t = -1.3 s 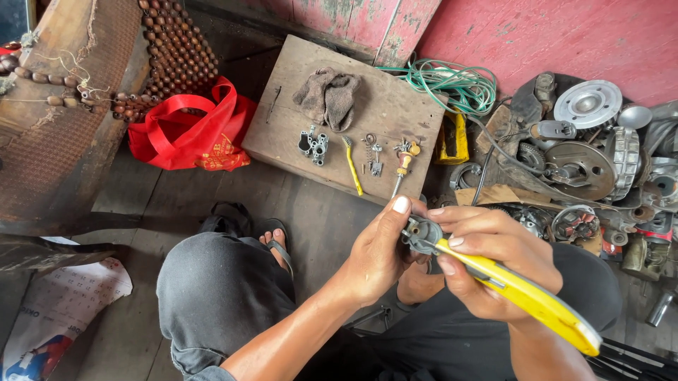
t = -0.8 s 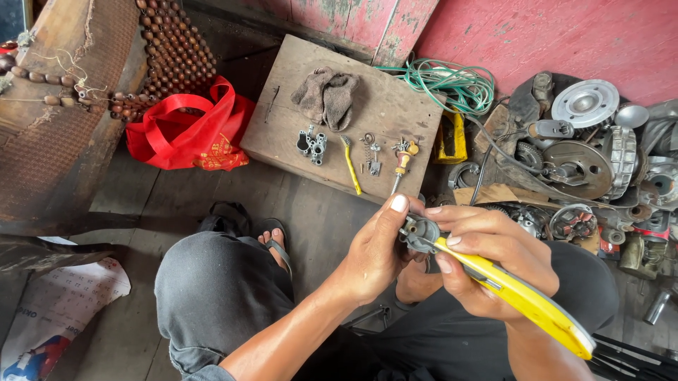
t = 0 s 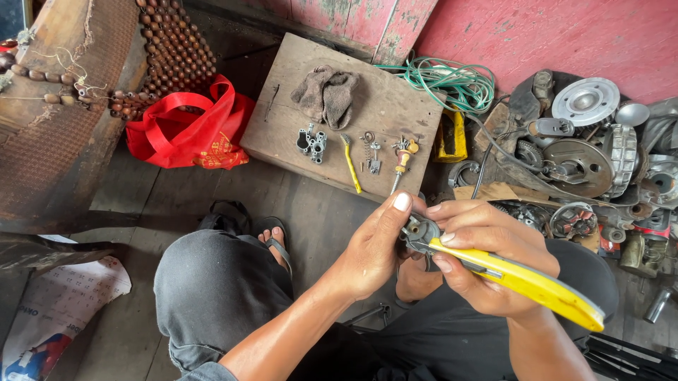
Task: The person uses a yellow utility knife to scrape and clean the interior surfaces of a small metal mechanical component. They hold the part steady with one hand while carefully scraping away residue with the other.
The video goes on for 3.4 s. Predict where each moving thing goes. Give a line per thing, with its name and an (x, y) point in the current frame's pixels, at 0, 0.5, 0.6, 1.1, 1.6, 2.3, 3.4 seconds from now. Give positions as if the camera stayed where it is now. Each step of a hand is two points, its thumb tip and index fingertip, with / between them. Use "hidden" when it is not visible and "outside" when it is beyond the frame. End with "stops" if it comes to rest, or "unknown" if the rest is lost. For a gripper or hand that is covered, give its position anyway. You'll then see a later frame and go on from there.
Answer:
yellow utility knife: (514, 279) (522, 270) (517, 270) (520, 272) (535, 240) (515, 217) (523, 221)
small grey metal carburetor part: (418, 233) (422, 237) (421, 236) (423, 238) (403, 231) (394, 225) (391, 224)
left hand: (403, 196)/(427, 220) (405, 198)/(433, 225) (406, 198)/(434, 225) (405, 199)/(440, 228) (403, 197)/(413, 219) (437, 213)/(434, 219) (441, 220)/(434, 224)
right hand: (440, 253)/(447, 243) (443, 254)/(447, 242) (442, 253)/(447, 238) (446, 255)/(450, 237) (471, 243)/(488, 218) (473, 216)/(470, 202) (491, 227)/(480, 203)

